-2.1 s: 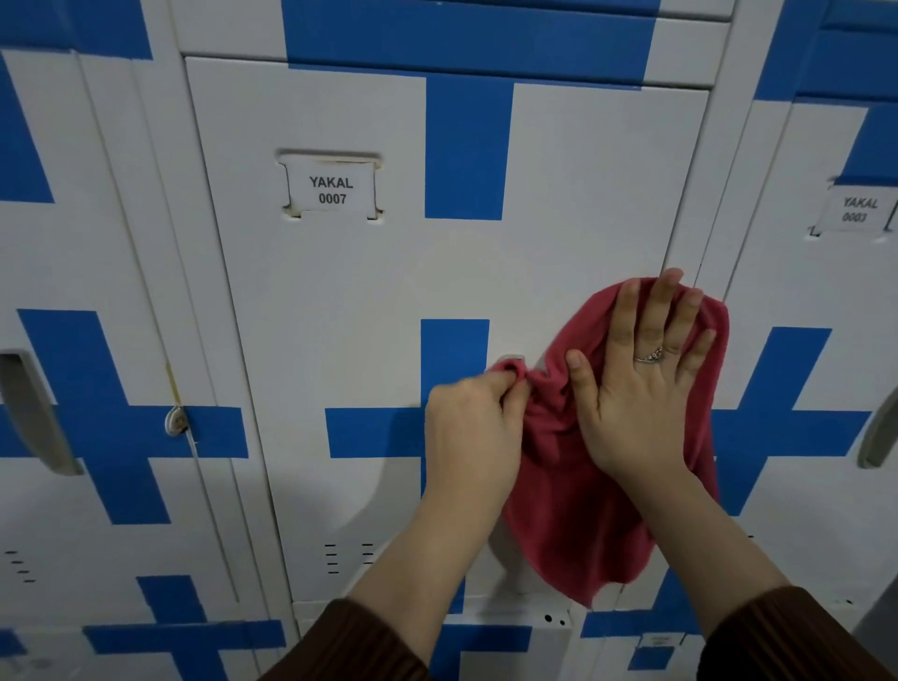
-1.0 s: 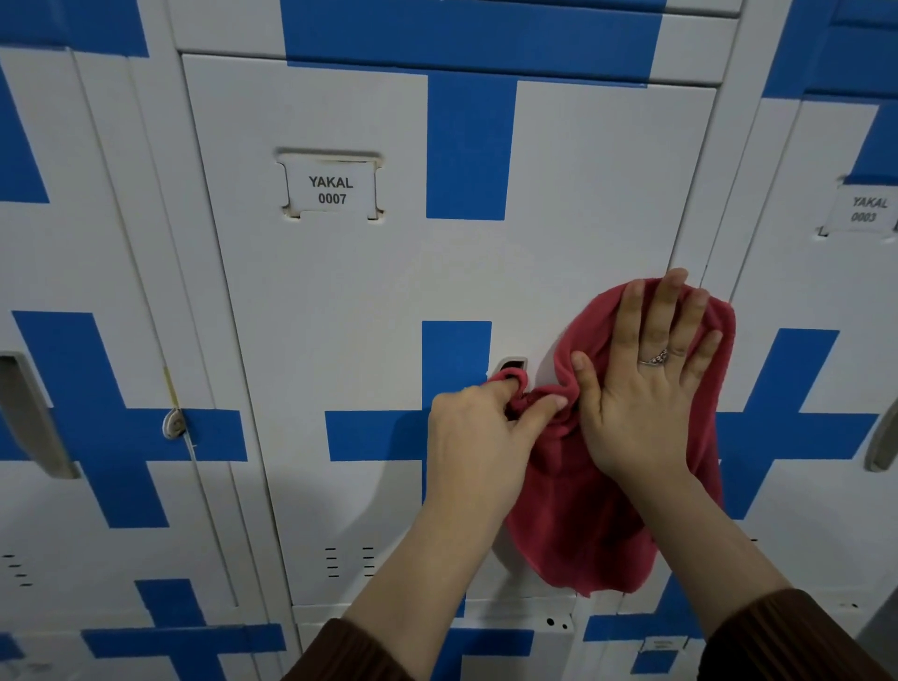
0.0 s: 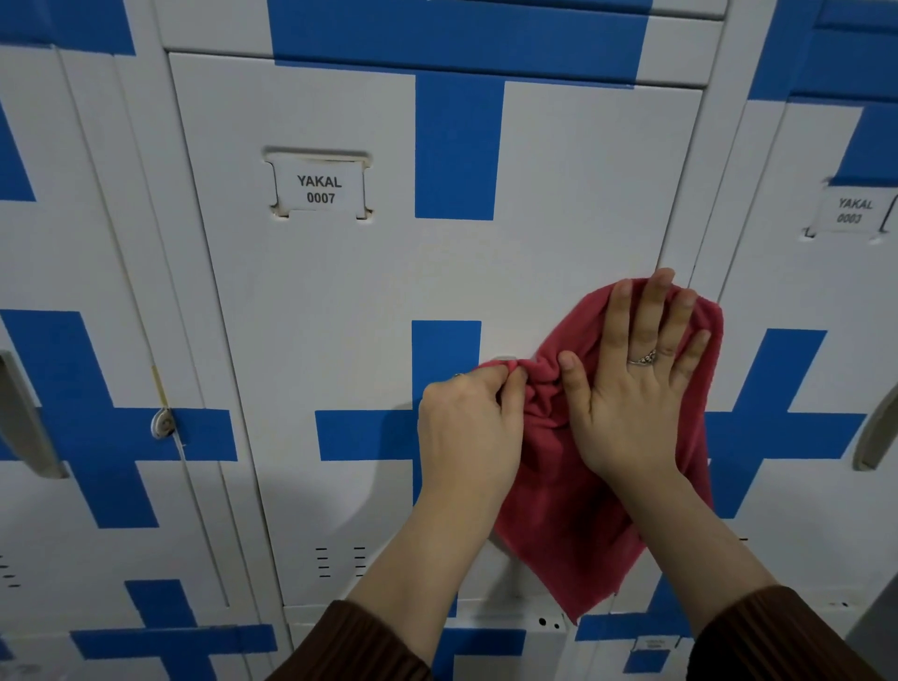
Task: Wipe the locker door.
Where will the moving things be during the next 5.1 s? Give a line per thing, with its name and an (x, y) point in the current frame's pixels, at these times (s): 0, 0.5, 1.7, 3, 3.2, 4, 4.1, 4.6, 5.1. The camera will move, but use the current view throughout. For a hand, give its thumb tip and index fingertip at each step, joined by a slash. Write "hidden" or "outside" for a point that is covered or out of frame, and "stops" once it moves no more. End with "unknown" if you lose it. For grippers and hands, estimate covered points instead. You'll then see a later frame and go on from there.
red cleaning cloth: (584, 461) (583, 458) (578, 460) (580, 475) stops
left hand: (520, 361)/(514, 401) (558, 386)/(525, 425) (526, 390)/(513, 398) (516, 458)/(495, 473) (517, 461)/(499, 467) (510, 480)/(490, 463) (509, 465)/(491, 462) stops
right hand: (567, 337)/(628, 272) (567, 338)/(628, 272) (553, 355)/(609, 285) (548, 381)/(593, 312) stops

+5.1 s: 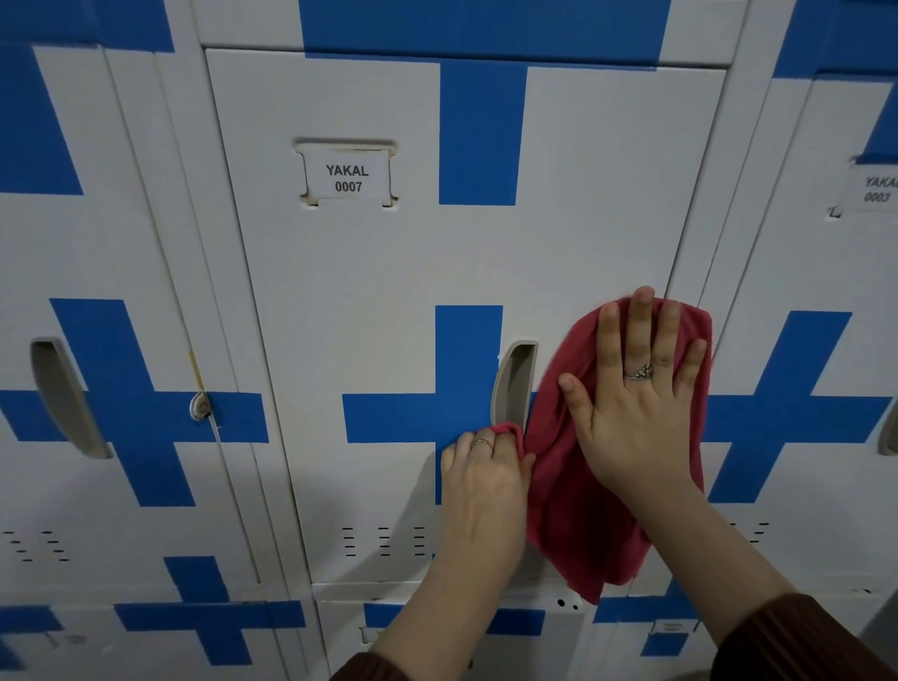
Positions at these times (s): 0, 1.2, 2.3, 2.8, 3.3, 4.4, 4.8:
left hand: (528, 450)/(511, 448) (526, 447)/(508, 440) (530, 418)/(517, 422) (573, 445)/(530, 471) (541, 425)/(525, 449) (533, 472)/(506, 473) (534, 470)/(508, 469)

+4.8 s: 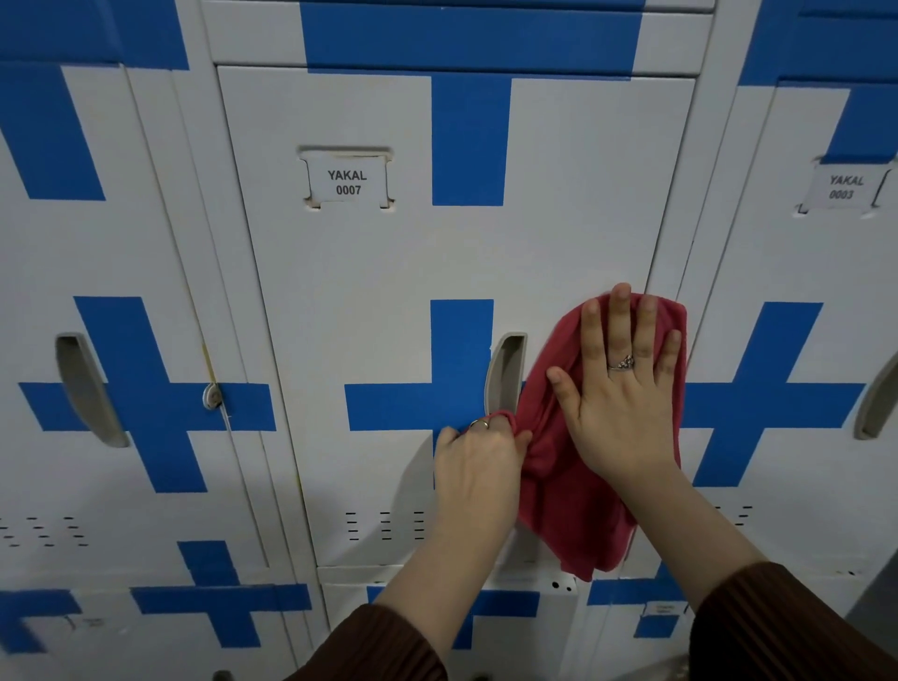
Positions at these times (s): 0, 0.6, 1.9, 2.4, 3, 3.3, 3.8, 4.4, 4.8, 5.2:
red cleaning cloth: (586, 449) (587, 451) (551, 487) (473, 506) (477, 530) (476, 504) (476, 539) (476, 541) (472, 533) (477, 540)
left hand: (528, 456)/(501, 454) (521, 463)/(498, 460) (457, 452)/(449, 458) (333, 322)/(285, 241) (326, 318)/(274, 239) (316, 312)/(250, 242) (301, 309)/(230, 247) (290, 324)/(232, 243) stops
right hand: (558, 359)/(597, 291) (557, 360)/(596, 292) (567, 380)/(590, 344) (489, 376)/(499, 370) (494, 417)/(500, 430) (497, 403)/(496, 419) (498, 428)/(501, 444) (496, 422)/(497, 433) (496, 430)/(512, 439) (465, 426)/(495, 450)

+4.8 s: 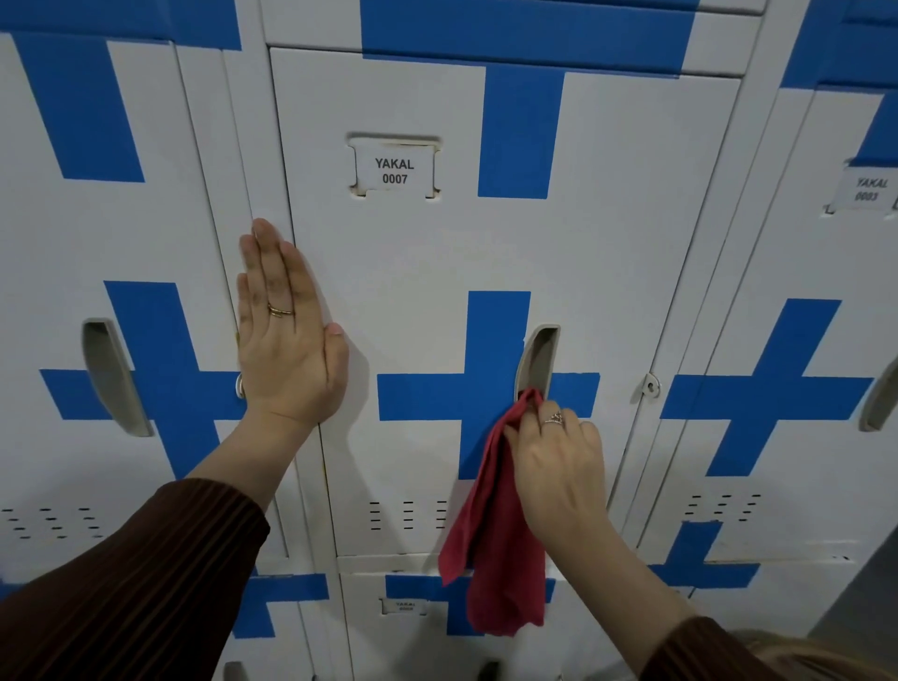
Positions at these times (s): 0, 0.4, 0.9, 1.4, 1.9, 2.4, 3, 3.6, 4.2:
red cleaning cloth: (500, 522) (508, 529) (518, 534) (540, 525) (544, 467) (541, 470) (554, 469) (548, 466) (523, 459)
right hand: (522, 422)/(536, 431) (496, 418)/(522, 442) (528, 429)/(533, 428) (557, 404)/(558, 389) (568, 349)/(572, 326) (565, 334)/(557, 315) (567, 316)/(557, 324) (544, 335)/(537, 319) (549, 333)/(552, 319)

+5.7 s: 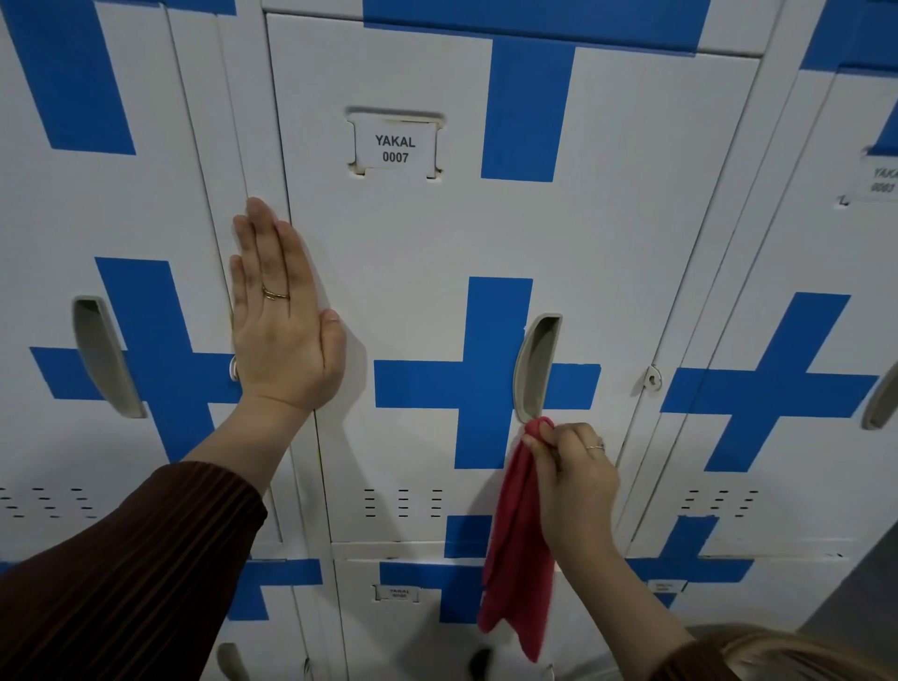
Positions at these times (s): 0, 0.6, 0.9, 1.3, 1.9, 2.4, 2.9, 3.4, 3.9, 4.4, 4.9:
right hand: (536, 439)/(540, 436) (534, 447)/(539, 427) (532, 439)/(535, 428) (530, 420)/(532, 406) (531, 431)/(533, 431) (518, 417)/(518, 399) (523, 413)/(525, 419) (535, 425)/(527, 419) (520, 418)/(522, 417) (546, 438)/(546, 415) (523, 419)/(525, 415)

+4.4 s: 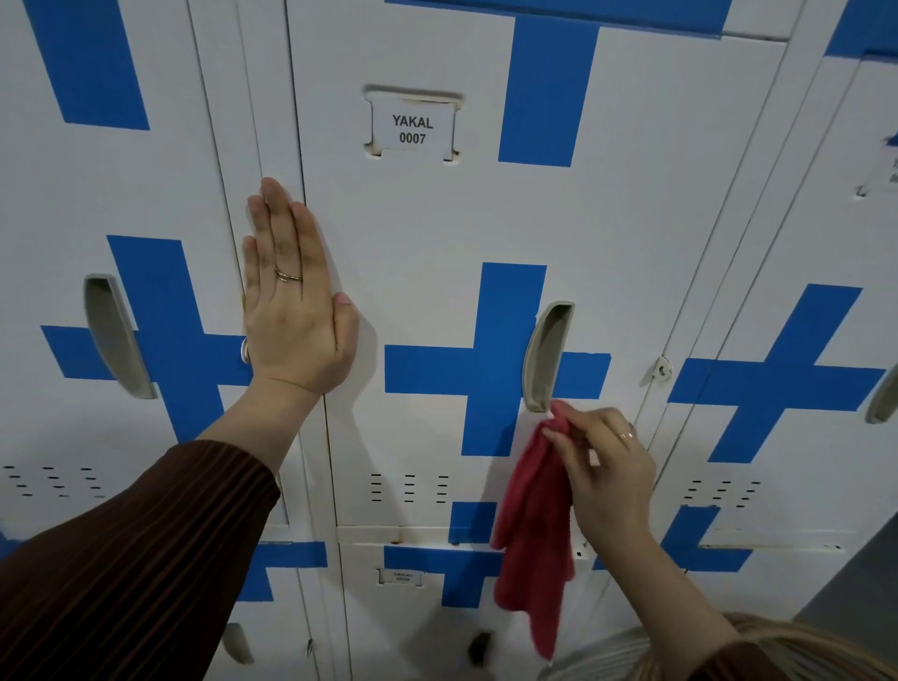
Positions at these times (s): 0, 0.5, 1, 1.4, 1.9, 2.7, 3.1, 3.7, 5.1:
red cleaning cloth: (536, 527) (521, 527) (518, 521) (513, 526) (519, 517) (535, 519) (524, 527) stops
right hand: (554, 426)/(554, 403) (532, 406)/(532, 402) (525, 398)/(526, 387) (530, 411)/(536, 407) (528, 405)/(535, 392) (532, 403)/(527, 394) (539, 438)/(536, 415) (529, 432)/(539, 418) (538, 430)/(542, 415)

